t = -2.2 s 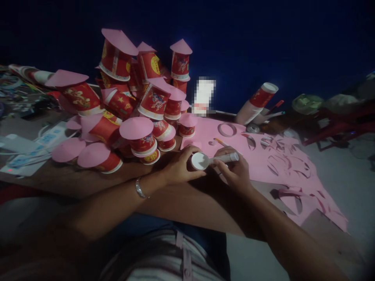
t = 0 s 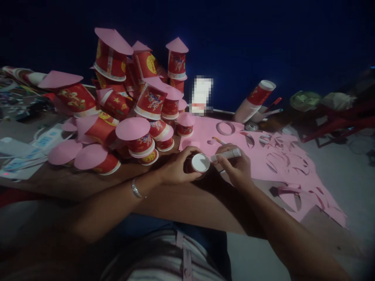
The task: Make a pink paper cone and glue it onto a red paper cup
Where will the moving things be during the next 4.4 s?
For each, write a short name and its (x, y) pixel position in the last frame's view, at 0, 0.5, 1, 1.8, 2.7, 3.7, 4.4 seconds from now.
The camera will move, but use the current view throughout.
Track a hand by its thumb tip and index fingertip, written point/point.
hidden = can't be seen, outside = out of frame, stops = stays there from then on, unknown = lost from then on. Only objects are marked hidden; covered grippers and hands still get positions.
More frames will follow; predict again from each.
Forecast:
left hand: (200, 176)/(202, 153) (204, 178)/(205, 156) (204, 183)/(202, 154) (204, 183)/(201, 154) (203, 180)/(200, 156) stops

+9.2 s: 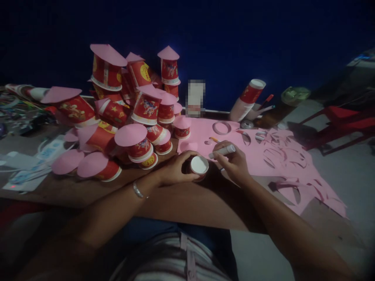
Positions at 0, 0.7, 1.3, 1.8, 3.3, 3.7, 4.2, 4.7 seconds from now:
red paper cup with white base: (198, 167) (196, 168) (198, 172) (202, 177) stops
white glue tube: (224, 151) (220, 134) (217, 121) (208, 141) (212, 138) (230, 125) (227, 129) (222, 133)
small translucent glue cap: (207, 142) hidden hidden hidden hidden (208, 133) (207, 130) (211, 130)
left hand: (199, 178)/(200, 158) (199, 181)/(199, 159) (199, 187)/(204, 161) (193, 151)/(192, 139) (212, 135)/(203, 140) (213, 142)/(213, 134) (210, 130)/(209, 130) (212, 128)/(209, 128)
right hand: (213, 153)/(216, 153) (209, 102)/(198, 88) (216, 117)/(216, 113) (213, 135)/(208, 135) (214, 142)/(214, 136) (232, 129)/(232, 128) (229, 131)/(228, 131) (226, 133)/(223, 132)

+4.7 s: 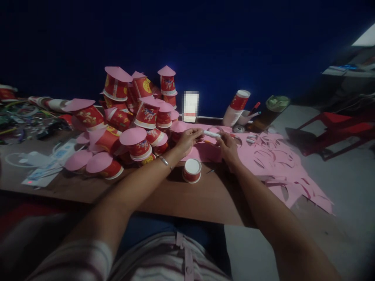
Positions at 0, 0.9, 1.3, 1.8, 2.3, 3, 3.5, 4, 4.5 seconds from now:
pink paper cone: hidden (186, 150) (187, 149) (193, 146) (197, 143) (195, 166) stops
left hand: (204, 131)/(202, 131) (183, 154)/(186, 146) (187, 155)/(187, 145) (192, 152)/(194, 142) (192, 144)/(189, 132) (193, 162)/(182, 165) (189, 163)/(182, 165) (187, 164)/(182, 163) (189, 164)/(184, 166)
right hand: (216, 136)/(215, 135) (219, 141)/(216, 141) (217, 141)/(215, 141) (201, 146)/(201, 141) (204, 145)/(205, 136) (203, 163)/(202, 156) (199, 165)/(199, 156) (198, 167)/(197, 156) (198, 168)/(197, 158)

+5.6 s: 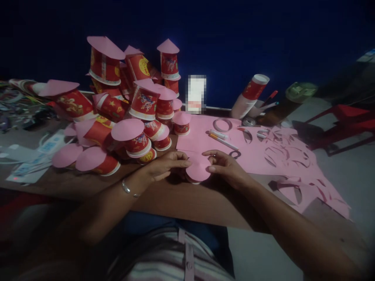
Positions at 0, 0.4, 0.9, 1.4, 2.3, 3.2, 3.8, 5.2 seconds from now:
left hand: (194, 164)/(188, 164) (193, 171)/(187, 165) (193, 165)/(185, 156) (200, 177)/(199, 156) (198, 174)/(197, 156) (195, 167)/(193, 154) (196, 158)/(194, 154) (192, 168)/(199, 156)
right hand: (206, 170)/(203, 155) (204, 176)/(203, 152) (209, 164)/(211, 146) (202, 177)/(208, 149) (202, 175)/(210, 147) (203, 171)/(206, 143) (207, 159)/(207, 144) (204, 173)/(212, 149)

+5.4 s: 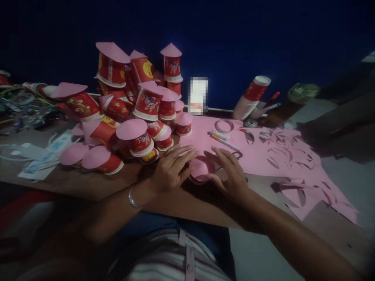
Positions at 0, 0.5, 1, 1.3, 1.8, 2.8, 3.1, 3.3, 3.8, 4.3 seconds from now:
left hand: (193, 168)/(201, 153) (194, 168)/(200, 156) (197, 166)/(199, 148) (199, 170)/(200, 152) (201, 174)/(201, 153) (202, 175)/(201, 155) (202, 174)/(203, 156) (202, 173)/(202, 156) (199, 165)/(199, 154) (199, 160)/(199, 154)
right hand: (206, 173)/(215, 148) (204, 173)/(212, 148) (201, 176)/(208, 147) (200, 176)/(209, 146) (200, 176)/(209, 146) (212, 169)/(214, 139) (204, 175)/(206, 141) (206, 174)/(206, 141) (209, 165)/(205, 142) (208, 161)/(206, 142)

